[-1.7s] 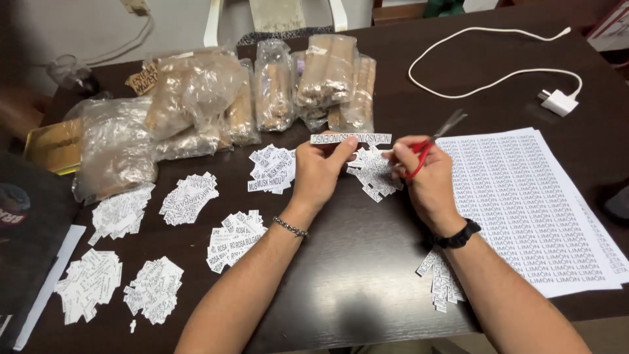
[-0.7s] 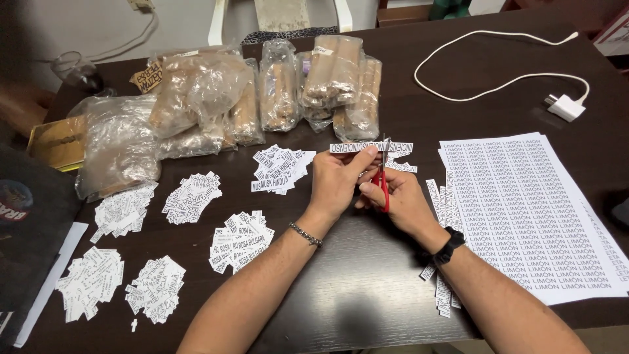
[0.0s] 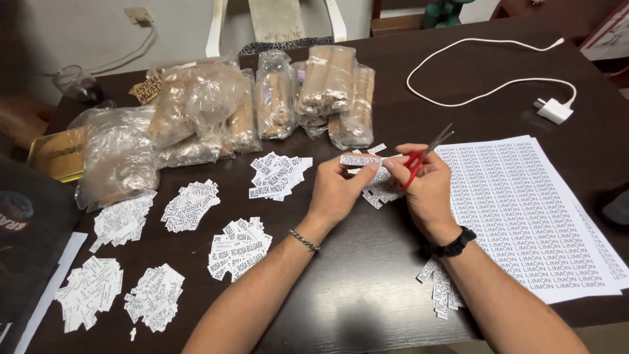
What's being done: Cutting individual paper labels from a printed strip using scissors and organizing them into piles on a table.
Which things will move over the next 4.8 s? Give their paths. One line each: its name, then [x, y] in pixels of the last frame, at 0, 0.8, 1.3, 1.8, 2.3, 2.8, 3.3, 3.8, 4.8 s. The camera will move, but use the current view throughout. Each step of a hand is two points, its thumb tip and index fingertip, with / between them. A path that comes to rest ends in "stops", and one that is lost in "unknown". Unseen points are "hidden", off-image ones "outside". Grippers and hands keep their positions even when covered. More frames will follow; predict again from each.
red-handled scissors: [424, 154] [376, 181] [377, 181] [436, 154] [524, 134] [536, 133] [522, 126] [436, 151] [403, 163]
printed INCIENSO paper strip: hidden hidden hidden hidden hidden [435, 217] [438, 215] [398, 168] [328, 136]
left hand: [378, 166]/[376, 160] [367, 155]/[369, 157] [368, 157]/[369, 159] [376, 164]/[370, 183] [424, 216]/[428, 193] [442, 200]/[446, 179] [442, 188]/[447, 178] [371, 146]/[359, 126] [350, 131]/[351, 134]
right hand: [386, 163]/[398, 149] [349, 193]/[354, 194] [351, 190]/[354, 192] [438, 149]/[403, 162] [554, 118]/[503, 119] [566, 119]/[514, 120] [510, 108]/[487, 119] [402, 169]/[408, 156] [372, 183]/[375, 168]

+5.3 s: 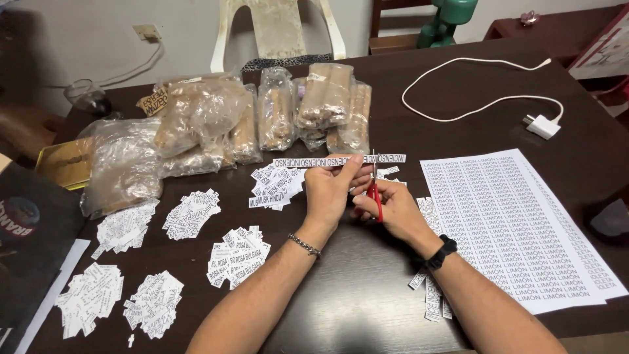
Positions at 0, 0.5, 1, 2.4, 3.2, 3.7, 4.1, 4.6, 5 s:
red-handled scissors: [374, 186] [375, 187] [391, 179] [373, 186] [425, 163] [373, 187] [374, 187] [374, 187] [417, 169]
printed INCIENSO paper strip: [339, 160] [337, 162] [323, 162] [347, 161] [359, 158] [366, 158] [363, 159] [363, 161] [357, 164]
right hand: [352, 200]/[353, 199] [352, 199]/[353, 200] [363, 182]/[361, 181] [349, 196]/[349, 196] [392, 164]/[402, 156] [350, 198]/[348, 193] [351, 194]/[349, 193] [352, 196]/[350, 194] [380, 169]/[386, 162]

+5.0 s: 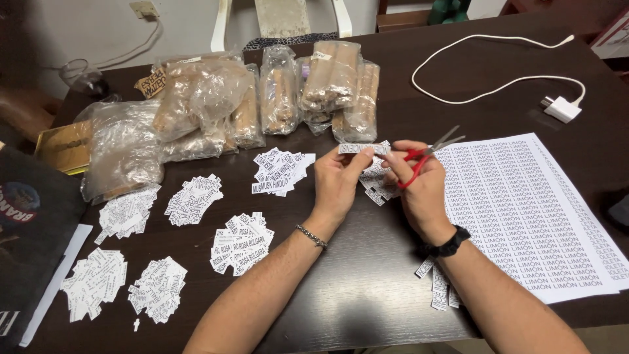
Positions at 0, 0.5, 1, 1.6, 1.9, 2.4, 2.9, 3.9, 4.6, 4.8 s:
red-handled scissors: [427, 154] [434, 147] [376, 175] [380, 172] [380, 171] [503, 128] [536, 130] [362, 224] [395, 167] [420, 152]
printed INCIENSO paper strip: [364, 148] [378, 150] [380, 141] [382, 145] [370, 145] hidden hidden hidden hidden hidden
printed INCIENSO paper strip: hidden hidden hidden hidden hidden hidden hidden [328, 265] [313, 191] [302, 140]
left hand: [373, 150]/[370, 151] [368, 151]/[366, 147] [366, 145]/[369, 145] [369, 149]/[371, 149] [369, 149]/[372, 150] [398, 184]/[361, 202] [433, 318]/[431, 283] [307, 290]/[312, 286] [333, 190]/[334, 195] [328, 141]/[329, 142]
right hand: [388, 154]/[394, 146] [395, 153]/[406, 141] [354, 186]/[357, 184] [356, 181]/[357, 184] [356, 181]/[358, 185] [527, 120]/[469, 130] [565, 115]/[510, 120] [349, 262]/[338, 246] [361, 187]/[364, 172] [388, 156]/[390, 154]

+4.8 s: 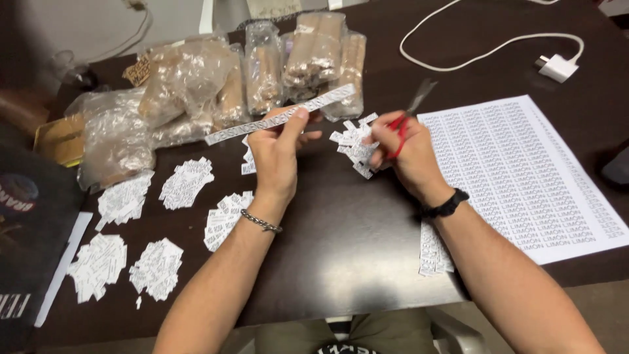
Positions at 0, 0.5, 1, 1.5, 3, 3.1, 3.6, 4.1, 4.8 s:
red-handled scissors: [404, 121] [369, 147] [368, 148] [410, 123] [367, 147] [389, 137] [406, 123] [364, 150] [380, 140]
printed INCIENSO paper strip: [281, 115] [325, 123] [325, 122] [324, 131] [319, 127] [322, 128] [331, 113] [350, 125] [338, 127]
left hand: [307, 114]/[309, 116] [352, 122]/[353, 123] [351, 124]/[354, 124] [359, 135]/[359, 134] [347, 122]/[349, 124] [343, 124]/[343, 125] [328, 110]/[328, 109] [348, 122]/[349, 122] [347, 123]/[350, 123]
right hand: [371, 128]/[374, 126] [344, 161]/[347, 159] [343, 162]/[345, 159] [367, 132]/[380, 118] [342, 159]/[345, 163] [360, 139]/[360, 139] [376, 124]/[377, 124] [341, 163]/[341, 162] [353, 147]/[355, 153]

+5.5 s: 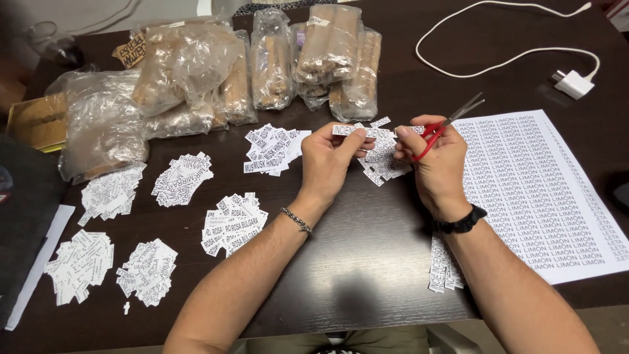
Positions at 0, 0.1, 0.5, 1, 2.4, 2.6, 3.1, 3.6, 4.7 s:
red-handled scissors: [442, 126] [442, 124] [432, 130] [373, 165] [375, 159] [381, 159] [540, 106] [502, 110] [397, 168]
printed INCIENSO paper strip: [360, 131] [358, 131] [372, 135] [367, 122] [375, 129] [357, 129] hidden hidden hidden
printed INCIENSO paper strip: hidden hidden hidden hidden hidden hidden hidden [383, 267] [314, 208]
left hand: [365, 132]/[365, 133] [363, 132]/[363, 133] [368, 134]/[368, 136] [356, 124]/[360, 125] [364, 132]/[366, 132] [362, 131]/[364, 132] [435, 274]/[431, 229] [369, 330]/[372, 326] [264, 209]/[295, 210]
right hand: [400, 129]/[412, 123] [400, 127]/[413, 122] [389, 135]/[404, 123] [347, 181]/[347, 170] [351, 172]/[353, 172] [356, 168]/[358, 176] [574, 88]/[514, 99] [518, 94]/[468, 106] [372, 206]/[368, 187]

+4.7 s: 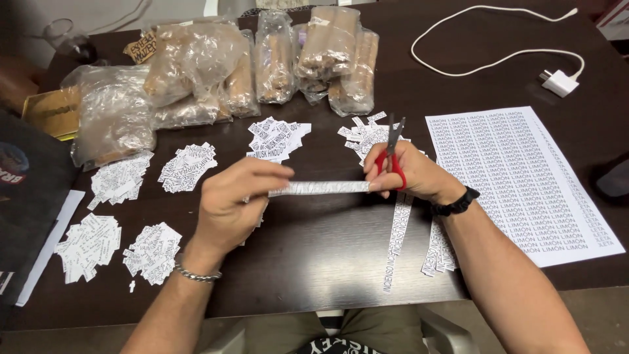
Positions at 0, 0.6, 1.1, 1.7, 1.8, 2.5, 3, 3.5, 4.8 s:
red-handled scissors: [391, 153] [420, 116] [370, 148] [371, 149] [372, 149] [415, 122] [372, 149] [365, 150] [405, 128]
printed INCIENSO paper strip: [313, 188] [290, 103] [331, 117] [333, 119] [332, 119] [325, 128] [322, 109] [338, 122] [335, 108]
left hand: [266, 185]/[294, 183] [317, 101]/[322, 108] [359, 120]/[360, 122] [352, 122]/[352, 124] [351, 122]/[352, 125] [365, 133]/[365, 129] [334, 106]/[337, 109] [357, 122]/[358, 124] [338, 112]/[340, 115]
right hand: [367, 190]/[364, 172] [385, 126]/[392, 117] [347, 163]/[346, 158] [350, 162]/[347, 157] [350, 162]/[348, 157] [377, 129]/[387, 117] [347, 163]/[346, 152] [338, 163]/[338, 158] [378, 129]/[376, 127]

